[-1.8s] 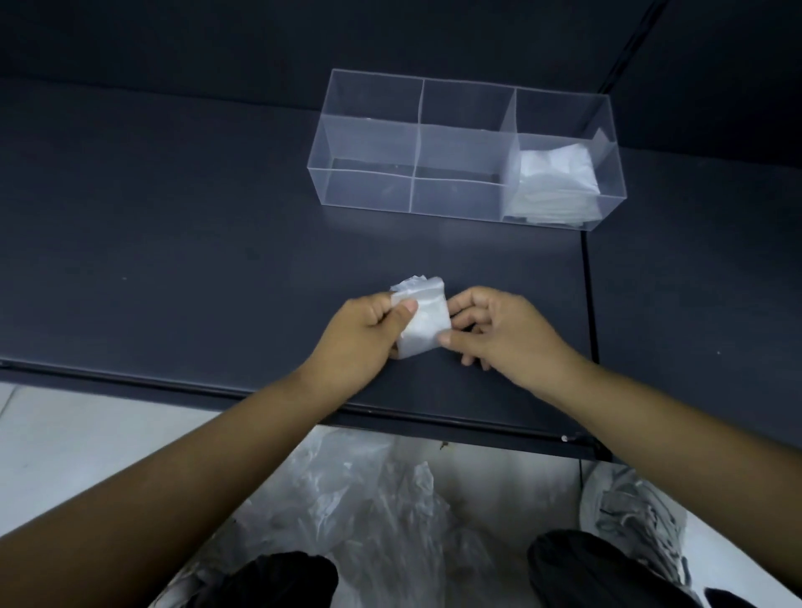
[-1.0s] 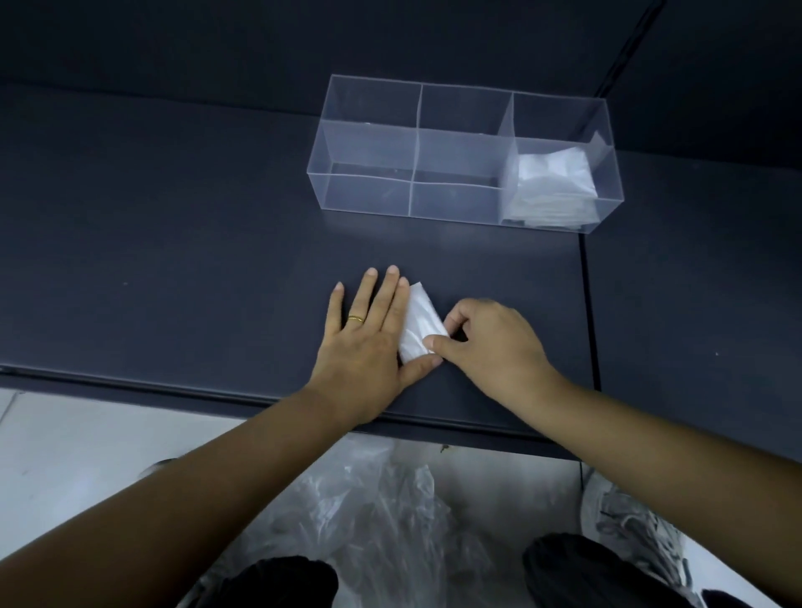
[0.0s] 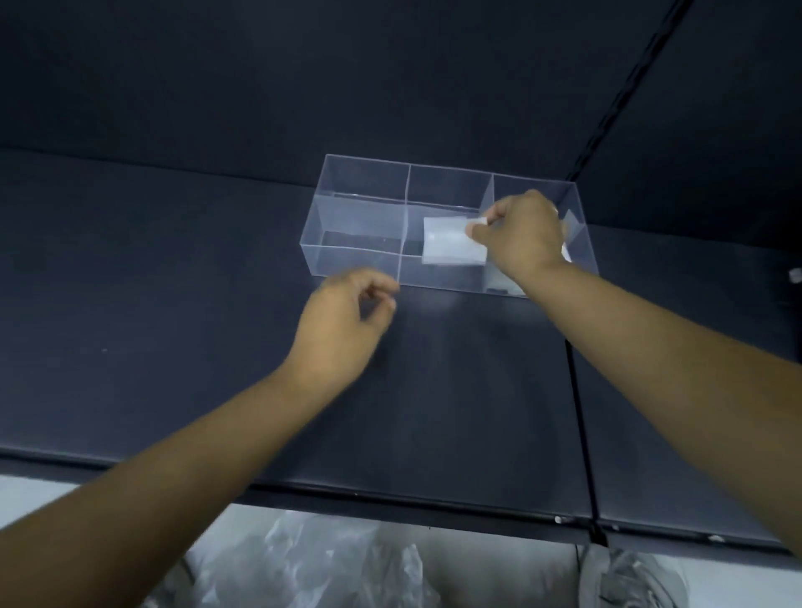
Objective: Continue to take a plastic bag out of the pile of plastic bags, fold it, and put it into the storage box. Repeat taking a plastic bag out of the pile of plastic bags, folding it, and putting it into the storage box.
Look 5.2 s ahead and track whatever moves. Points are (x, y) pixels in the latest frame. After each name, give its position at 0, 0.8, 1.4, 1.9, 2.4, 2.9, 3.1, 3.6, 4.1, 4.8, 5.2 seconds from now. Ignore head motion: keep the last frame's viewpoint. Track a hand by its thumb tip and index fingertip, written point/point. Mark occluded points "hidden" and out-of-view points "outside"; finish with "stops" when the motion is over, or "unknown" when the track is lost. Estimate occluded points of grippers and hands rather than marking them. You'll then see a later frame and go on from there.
translucent plastic bag: (454, 241) (455, 260) stops
translucent plastic bag: hidden hidden (329, 596) (433, 370) (438, 350) (446, 399) (439, 384) (483, 417) (425, 473) (311, 381) (311, 392)
left hand: (389, 300)/(399, 291) (313, 412)/(294, 361) (228, 355)/(291, 367) (375, 382)/(342, 308) (427, 497)/(403, 356) (460, 427)/(410, 332) (392, 388)/(403, 376) (292, 361)/(302, 371) (487, 349)/(458, 303) (271, 323)/(284, 321) (265, 316)/(270, 337)
right hand: (471, 222)/(478, 225) (349, 494)/(357, 479) (324, 514)/(358, 511) (513, 338)/(532, 312) (428, 432)/(418, 423) (469, 354)/(472, 354) (513, 317)/(526, 332) (559, 285)/(517, 320) (428, 370)/(425, 375) (462, 394)/(450, 346) (442, 416)/(455, 427)

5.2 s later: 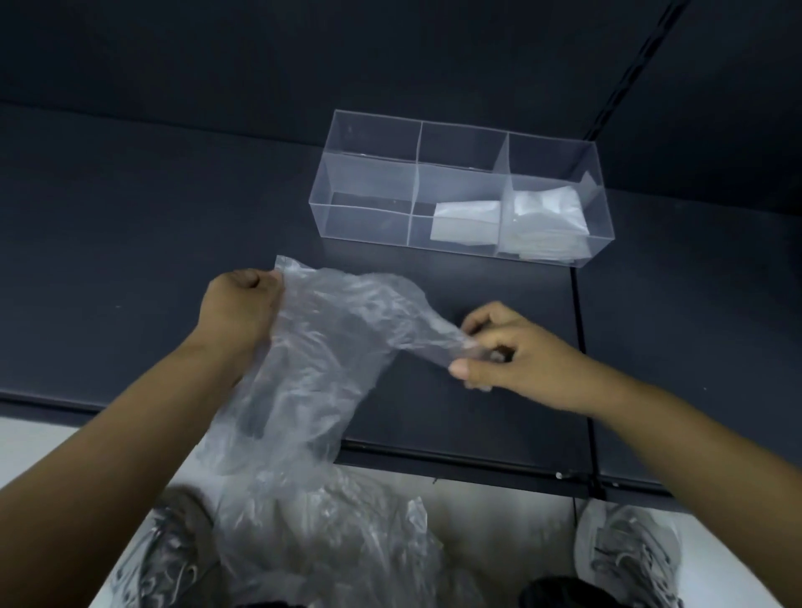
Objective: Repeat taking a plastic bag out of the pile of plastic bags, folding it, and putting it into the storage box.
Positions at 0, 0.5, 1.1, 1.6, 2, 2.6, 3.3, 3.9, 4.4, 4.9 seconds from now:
translucent plastic bag: (320, 351) (374, 319) (364, 313) (351, 304) (371, 303) (414, 361) (423, 359) (425, 359) (405, 355) (375, 365)
left hand: (273, 276)/(278, 298) (281, 248)/(293, 264) (322, 397)/(329, 416) (254, 364)/(270, 378) (258, 356)/(270, 373) (302, 388)/(306, 402) (372, 351)/(352, 286) (387, 429)/(364, 359) (331, 466)/(348, 447) (272, 414)/(291, 419)
right hand: (448, 374)/(460, 385) (581, 248)/(592, 242) (360, 409)/(404, 354) (485, 329)/(472, 330) (536, 313)/(512, 345) (609, 359)/(622, 330) (514, 315)/(542, 275) (509, 388)/(525, 330) (379, 508)/(369, 418) (557, 415)/(543, 408)

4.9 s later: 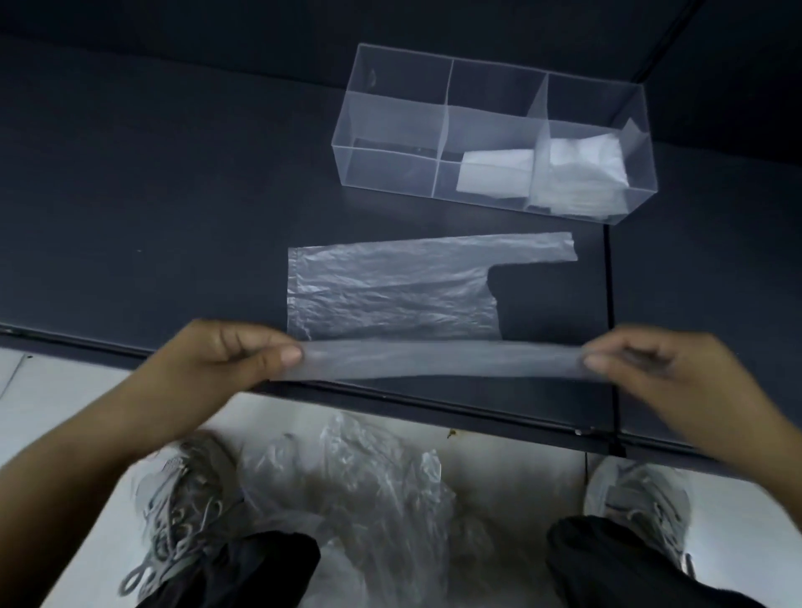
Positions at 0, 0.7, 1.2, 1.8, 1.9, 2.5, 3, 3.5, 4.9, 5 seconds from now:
translucent plastic bag: (401, 313) (408, 284) (389, 283) (408, 287) (410, 284) (416, 282) (408, 276) (425, 270) (438, 272) (441, 274)
left hand: (299, 355)/(318, 361) (303, 237)/(300, 226) (388, 321)/(356, 257) (404, 337)/(377, 260) (423, 358)/(407, 279) (405, 323)/(411, 305) (306, 273)/(318, 271) (396, 301)/(389, 261) (402, 324)/(378, 274) (398, 325)/(380, 272)
right hand: (589, 368)/(573, 362) (553, 238)/(583, 264) (396, 296)/(387, 249) (494, 323)/(494, 286) (492, 338)/(493, 320) (442, 360)/(440, 283) (470, 262)/(471, 273) (470, 252)/(475, 271) (555, 255)/(563, 260) (565, 261)/(572, 267)

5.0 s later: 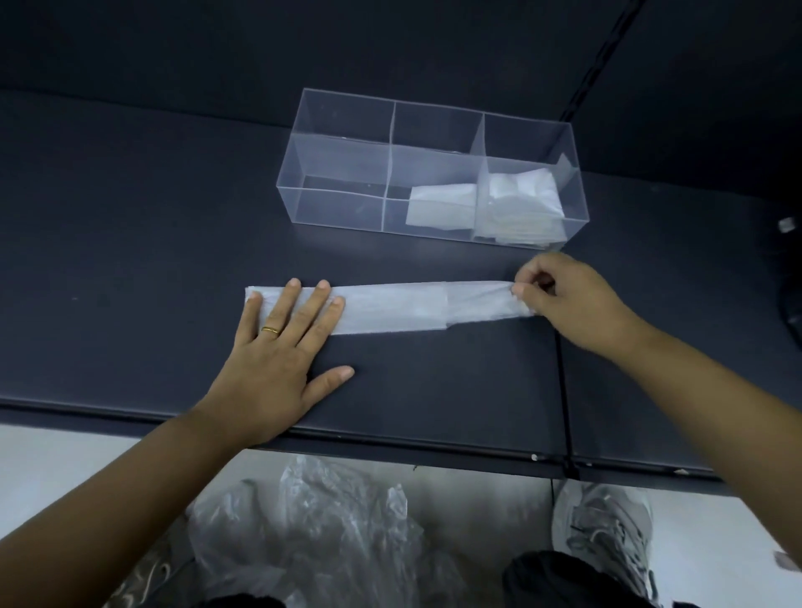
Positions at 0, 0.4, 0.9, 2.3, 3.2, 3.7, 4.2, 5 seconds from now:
translucent plastic bag: (395, 307) (415, 343) (373, 308) (380, 322) (376, 325) (378, 325) (399, 332) (451, 197)
left hand: (350, 362)/(334, 308) (444, 421)/(429, 317) (403, 307)/(432, 312) (371, 306)/(383, 328) (388, 353)/(366, 277) (400, 354)/(341, 280) (383, 319)/(384, 322) (364, 247)/(345, 175)
right hand: (512, 289)/(519, 295) (532, 372)/(527, 361) (445, 356)/(417, 302) (396, 349)/(389, 308) (385, 342)/(398, 323) (378, 325)/(387, 299) (411, 321)/(416, 320) (466, 187)/(486, 160)

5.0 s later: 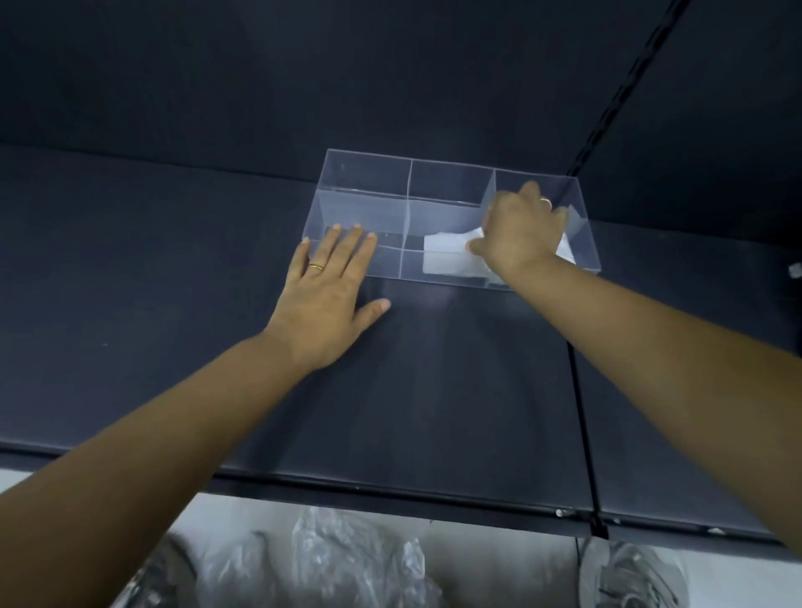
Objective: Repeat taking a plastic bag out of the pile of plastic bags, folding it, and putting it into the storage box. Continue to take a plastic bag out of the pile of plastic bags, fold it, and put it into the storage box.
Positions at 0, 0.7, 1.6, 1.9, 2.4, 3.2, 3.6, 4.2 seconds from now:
translucent plastic bag: (357, 560) (357, 560) (505, 518) (422, 424) (467, 401) (447, 394) (395, 434) (328, 427)
left hand: (383, 295)/(365, 227) (325, 414)/(303, 354) (417, 454)/(418, 392) (349, 377)/(336, 404) (519, 373)/(494, 287) (298, 319)/(302, 330) (382, 278)/(380, 302) (259, 299)/(262, 327)
right hand: (478, 236)/(497, 210) outside/(358, 593) (453, 377)/(466, 391) (522, 306)/(535, 328) (485, 294)/(514, 322) (520, 260)/(516, 291) (432, 283)/(437, 316) (472, 370)/(461, 335)

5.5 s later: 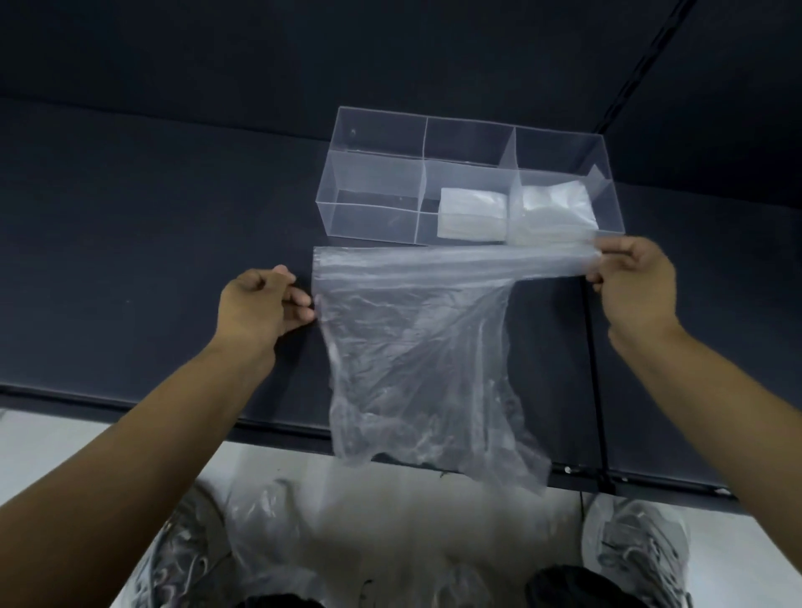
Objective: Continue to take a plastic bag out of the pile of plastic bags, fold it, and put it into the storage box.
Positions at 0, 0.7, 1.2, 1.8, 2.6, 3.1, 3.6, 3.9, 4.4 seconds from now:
translucent plastic bag: (426, 351) (426, 341) (429, 344) (415, 333) (403, 341) (403, 345) (401, 358) (395, 363) (408, 362)
left hand: (280, 268)/(292, 281) (351, 376)/(379, 388) (363, 387)/(369, 390) (307, 372)/(297, 396) (303, 391)/(307, 406) (303, 395)/(310, 402) (312, 414)/(292, 439) (324, 341)/(319, 312) (349, 353)/(320, 291)
right hand: (606, 258)/(597, 243) (527, 398)/(491, 392) (531, 398)/(502, 402) (584, 371)/(591, 397) (584, 362)/(608, 385) (588, 372)/(579, 350) (641, 391)/(648, 382) (400, 370)/(393, 319) (502, 359)/(542, 308)

